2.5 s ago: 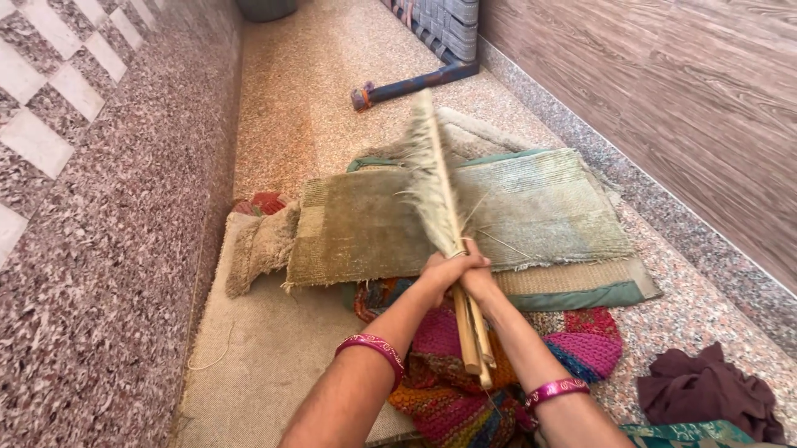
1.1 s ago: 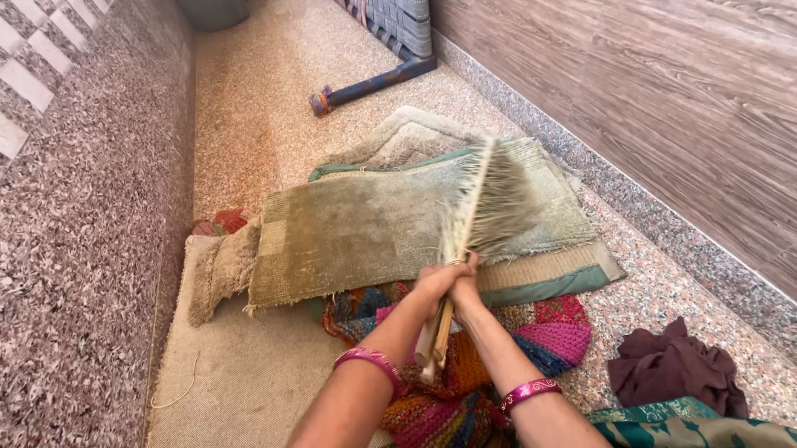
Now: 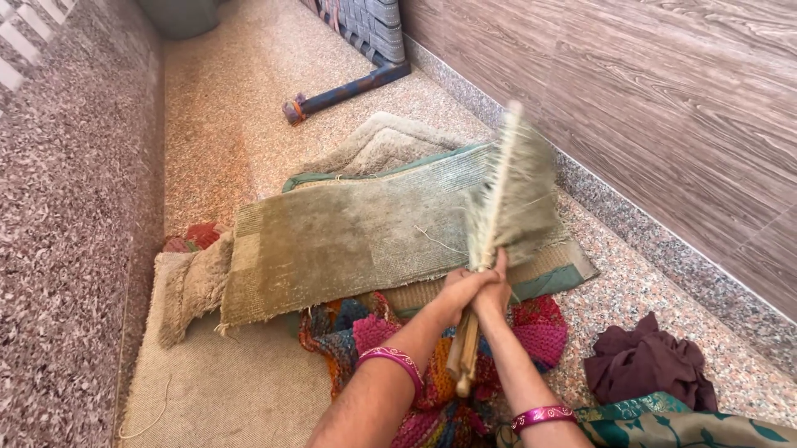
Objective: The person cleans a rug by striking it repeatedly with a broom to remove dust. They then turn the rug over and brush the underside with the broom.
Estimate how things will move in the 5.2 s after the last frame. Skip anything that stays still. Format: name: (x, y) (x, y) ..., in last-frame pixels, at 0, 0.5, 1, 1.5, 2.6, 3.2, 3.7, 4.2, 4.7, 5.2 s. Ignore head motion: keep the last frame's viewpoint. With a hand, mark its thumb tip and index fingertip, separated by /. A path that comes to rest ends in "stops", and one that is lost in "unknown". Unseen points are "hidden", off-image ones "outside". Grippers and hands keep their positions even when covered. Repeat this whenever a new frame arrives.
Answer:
straw hand broom: (492, 236) (476, 220) (502, 230) (419, 221) (332, 254) (241, 263) (332, 269) (286, 311) (317, 279) (337, 293)
left hand: (499, 276)/(482, 276) (517, 249)/(490, 255) (518, 256)/(501, 258) (449, 257)/(429, 262) (329, 292)/(315, 307) (305, 282)/(246, 293) (363, 297)/(333, 299) (366, 317)/(290, 316) (376, 321)/(320, 305) (381, 330)/(338, 315)
right hand: (481, 266)/(501, 245) (486, 243)/(490, 227) (484, 250)/(498, 235) (415, 253)/(428, 224) (309, 285)/(333, 275) (266, 281)/(254, 302) (362, 353)/(351, 311) (307, 318)/(288, 326) (329, 319)/(314, 333) (340, 302)/(340, 314)

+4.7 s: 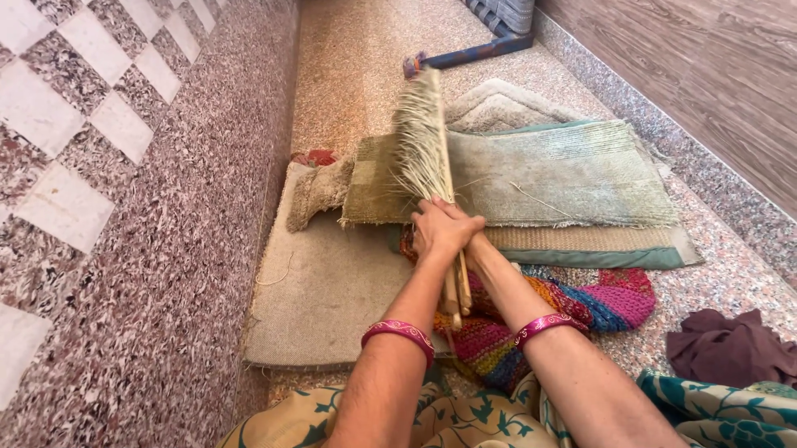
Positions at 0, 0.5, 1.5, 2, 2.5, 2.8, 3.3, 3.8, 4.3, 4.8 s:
straw hand broom: (433, 182) (444, 204) (428, 195) (431, 203) (408, 195) (431, 203) (462, 182) (481, 189) (449, 203) (456, 175)
left hand: (481, 224)/(429, 209) (483, 235)/(440, 224) (488, 230)/(423, 204) (472, 223)/(431, 223) (457, 210)/(413, 210) (470, 214)/(437, 222) (505, 205)/(448, 198) (502, 203)/(490, 212) (484, 220)/(444, 219) (495, 202)/(445, 189)
right hand: (438, 217)/(419, 231) (443, 213)/(439, 227) (454, 197)/(421, 209) (439, 218)/(434, 219) (423, 208)/(419, 218) (440, 216)/(433, 224) (469, 202)/(475, 196) (474, 208)/(477, 204) (451, 225)/(456, 216) (461, 198)/(464, 198)

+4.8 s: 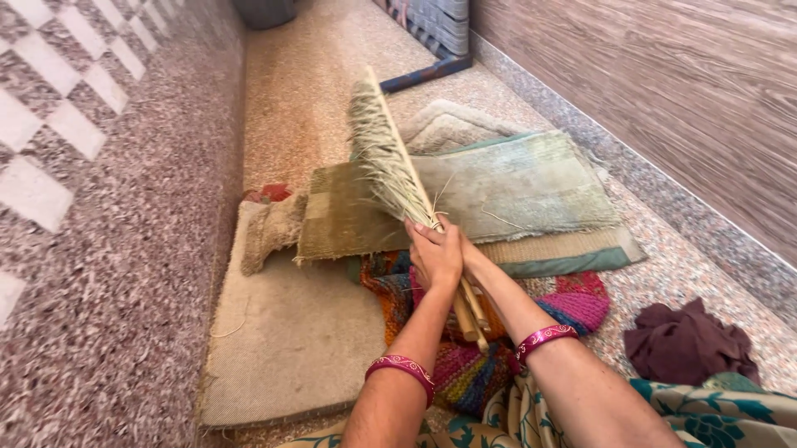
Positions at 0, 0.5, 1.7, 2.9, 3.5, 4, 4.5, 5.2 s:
straw hand broom: (413, 203) (413, 210) (500, 211) (437, 212) (497, 188) (404, 198) (320, 213) (252, 228)
left hand: (455, 228)/(404, 218) (440, 232)/(400, 225) (521, 222)/(508, 224) (499, 226)/(430, 215) (500, 207)/(495, 226) (429, 223)/(409, 226) (343, 243)/(310, 240) (276, 255)/(266, 250)
right hand: (420, 226)/(425, 223) (411, 228)/(408, 241) (497, 226)/(498, 221) (474, 219)/(454, 222) (508, 198)/(502, 208) (401, 228)/(415, 197) (321, 248)/(331, 216) (247, 273)/(261, 233)

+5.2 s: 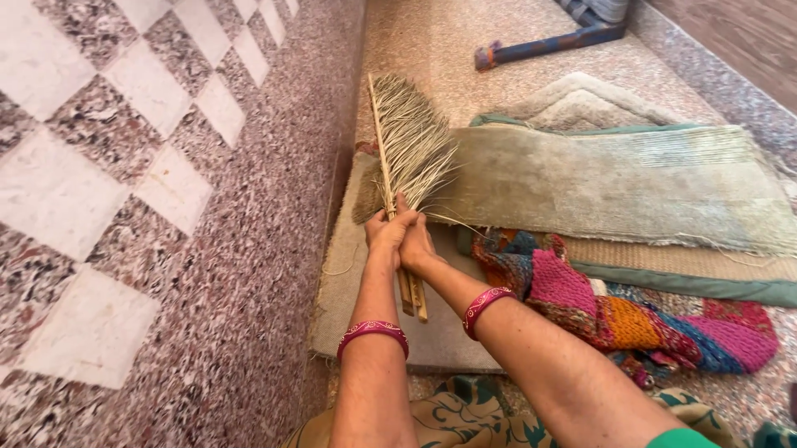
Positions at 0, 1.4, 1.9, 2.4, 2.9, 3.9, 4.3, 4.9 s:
straw hand broom: (402, 184) (374, 207) (368, 228) stops
worn green rug with beige backing: (592, 188) (592, 188) (592, 188) (592, 188) (592, 188) (592, 188) (592, 188) (593, 171)
left hand: (414, 214)/(401, 208) (412, 216)/(377, 211) (493, 195)/(465, 182) (571, 198)/(562, 169) (580, 226)/(579, 192) (569, 240)/(569, 198) (563, 233)/(560, 206) (557, 209)/(558, 203)
right hand: (385, 226)/(401, 191) (381, 244)/(389, 210) (462, 216)/(467, 183) (569, 202)/(563, 167) (591, 226)/(587, 187) (569, 243)/(577, 200) (598, 228)/(577, 196) (622, 197)/(600, 190)

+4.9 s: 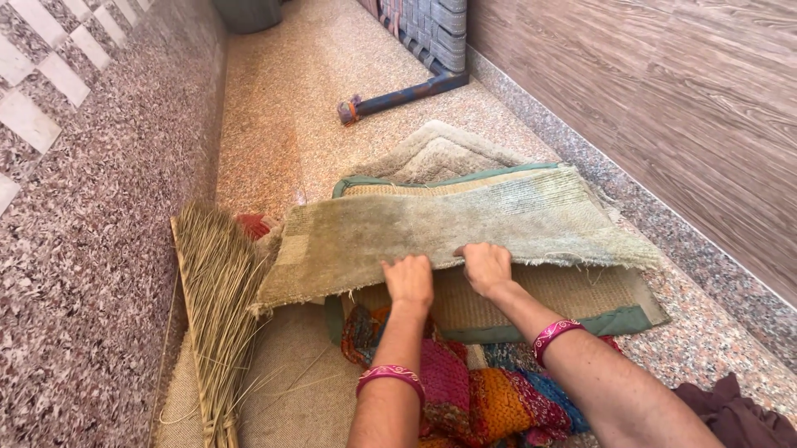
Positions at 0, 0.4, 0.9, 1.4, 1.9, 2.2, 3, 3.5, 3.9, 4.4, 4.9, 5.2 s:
worn green rug with beige backing: (446, 234) (461, 227) (462, 234) (469, 256) (447, 241) (439, 235) (438, 215) (445, 215) (450, 216) (457, 223) (466, 230) (464, 231)
left hand: (419, 278)/(420, 271) (430, 250)/(429, 253) (437, 228)/(422, 220) (431, 191)/(415, 181) (441, 195)/(424, 163) (418, 174)/(416, 153) (436, 208)/(425, 161) (443, 222)/(434, 170) (447, 222)/(430, 178) (442, 217)/(432, 188) (439, 221)/(426, 199) (440, 222)/(425, 202)
right hand: (475, 257)/(457, 250) (484, 229)/(474, 225) (481, 195)/(483, 202) (478, 165)/(481, 176) (479, 173)/(470, 153) (460, 193)/(449, 147) (439, 171)/(453, 129) (448, 169)/(465, 134) (441, 173)/(454, 142) (436, 178)/(449, 143) (438, 191)/(439, 161) (439, 199)/(438, 164)

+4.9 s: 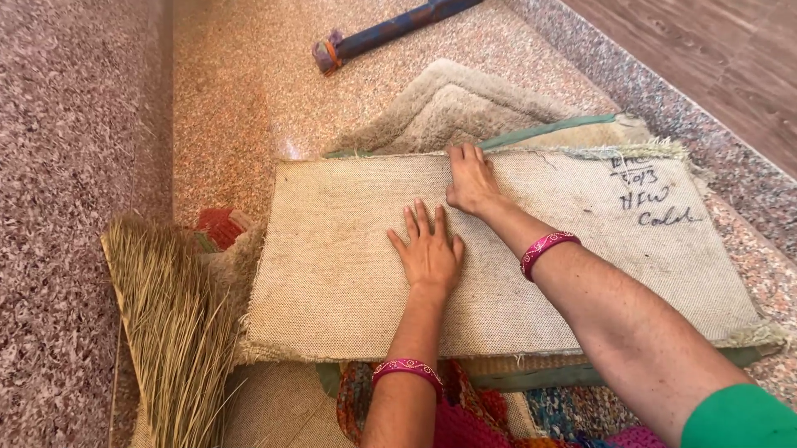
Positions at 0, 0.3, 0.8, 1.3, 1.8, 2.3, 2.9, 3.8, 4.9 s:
worn green rug with beige backing: (494, 254) (492, 254) (497, 259) (490, 257) (477, 242) (481, 255) (489, 269) (530, 326) (535, 317)
left hand: (457, 237)/(438, 206) (457, 238)/(437, 209) (462, 251)/(438, 223) (463, 260)/(437, 229) (466, 299)/(436, 246) (447, 331)/(440, 280) (459, 348)/(453, 307) (364, 418)/(344, 404) outside
right hand: (453, 189)/(452, 147) (454, 200)/(450, 151) (455, 208)/(450, 162) (436, 232)/(430, 202) (434, 267)/(428, 235) (476, 357)/(439, 285) (499, 367)/(455, 304) (372, 406)/(378, 390) outside

